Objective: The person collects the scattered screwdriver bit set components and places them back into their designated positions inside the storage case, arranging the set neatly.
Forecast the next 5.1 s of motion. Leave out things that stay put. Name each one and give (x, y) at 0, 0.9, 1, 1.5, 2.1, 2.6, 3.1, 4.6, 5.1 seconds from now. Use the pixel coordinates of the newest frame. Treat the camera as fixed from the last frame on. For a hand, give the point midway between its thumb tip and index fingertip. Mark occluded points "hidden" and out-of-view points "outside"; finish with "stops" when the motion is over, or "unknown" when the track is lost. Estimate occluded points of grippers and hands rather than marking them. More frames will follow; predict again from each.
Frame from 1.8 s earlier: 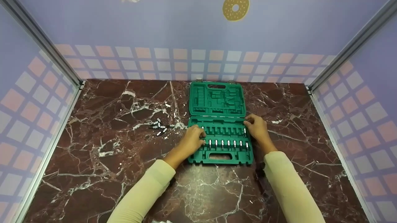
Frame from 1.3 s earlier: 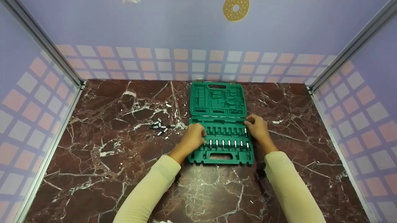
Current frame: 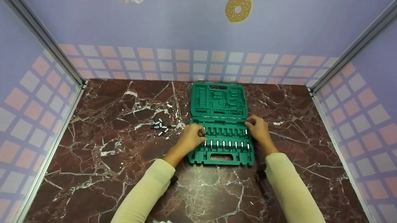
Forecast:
silver socket screwdriver bit: (154, 123) (154, 123) (154, 123) (154, 123) (154, 123) (153, 123) (155, 122) (158, 119) (168, 122)
left hand: (204, 134) (181, 126) (178, 125) (163, 123) (151, 120) (151, 120) (155, 119) (156, 117) (166, 120)

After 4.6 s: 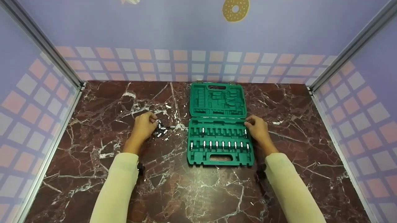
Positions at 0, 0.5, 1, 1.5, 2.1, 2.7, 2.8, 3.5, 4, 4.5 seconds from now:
silver socket screwdriver bit: (157, 120) (166, 123) (176, 126) (186, 133) (197, 139) (199, 143) stops
left hand: (155, 118) (165, 121) (176, 125) (186, 131) (197, 139) (199, 140) (199, 140) (198, 137) (198, 137) (194, 135)

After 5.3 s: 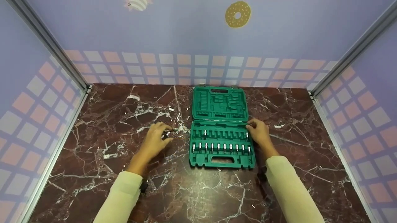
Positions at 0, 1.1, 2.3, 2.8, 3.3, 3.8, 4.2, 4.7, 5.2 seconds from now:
silver socket screwdriver bit: hidden (157, 134) (160, 131) (168, 130) (185, 129) (205, 131) (221, 131) (236, 130) (241, 132)
left hand: (171, 132) (157, 132) (158, 130) (166, 128) (183, 127) (204, 129) (220, 129) (236, 129) (239, 128)

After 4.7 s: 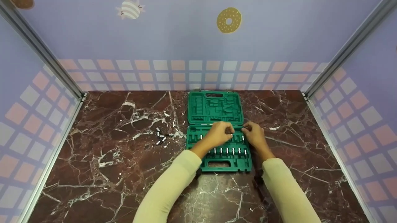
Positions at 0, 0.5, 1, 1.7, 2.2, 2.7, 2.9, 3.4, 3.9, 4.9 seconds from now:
left hand: (231, 132) (235, 132) (237, 132) (235, 131) (234, 131) (222, 127) (214, 125) (191, 127) (171, 134) (157, 140)

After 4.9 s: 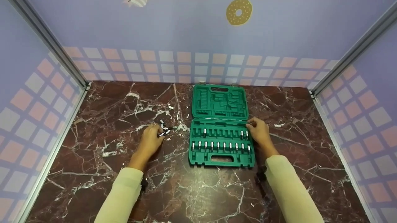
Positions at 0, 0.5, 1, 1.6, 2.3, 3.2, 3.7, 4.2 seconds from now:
silver socket screwdriver bit: (159, 135) (160, 135) (160, 131) (169, 127) (191, 127) (224, 127) (234, 129) (238, 132)
left hand: (161, 132) (160, 132) (159, 128) (169, 123) (191, 125) (223, 125) (233, 127) (237, 127)

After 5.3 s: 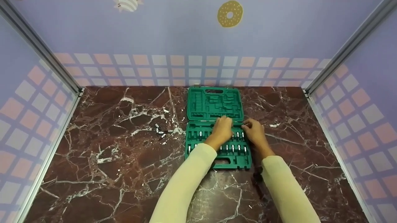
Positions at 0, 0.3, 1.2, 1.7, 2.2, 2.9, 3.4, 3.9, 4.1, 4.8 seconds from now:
silver socket screwdriver bit: (163, 136) (163, 136) (163, 136) (163, 136) (163, 136) (163, 136) (167, 133) (178, 132) (185, 131) (210, 133)
left hand: (230, 128) (228, 126) (182, 125) (165, 133) (162, 135) (162, 134) (165, 131) (177, 129) (184, 129) (209, 131)

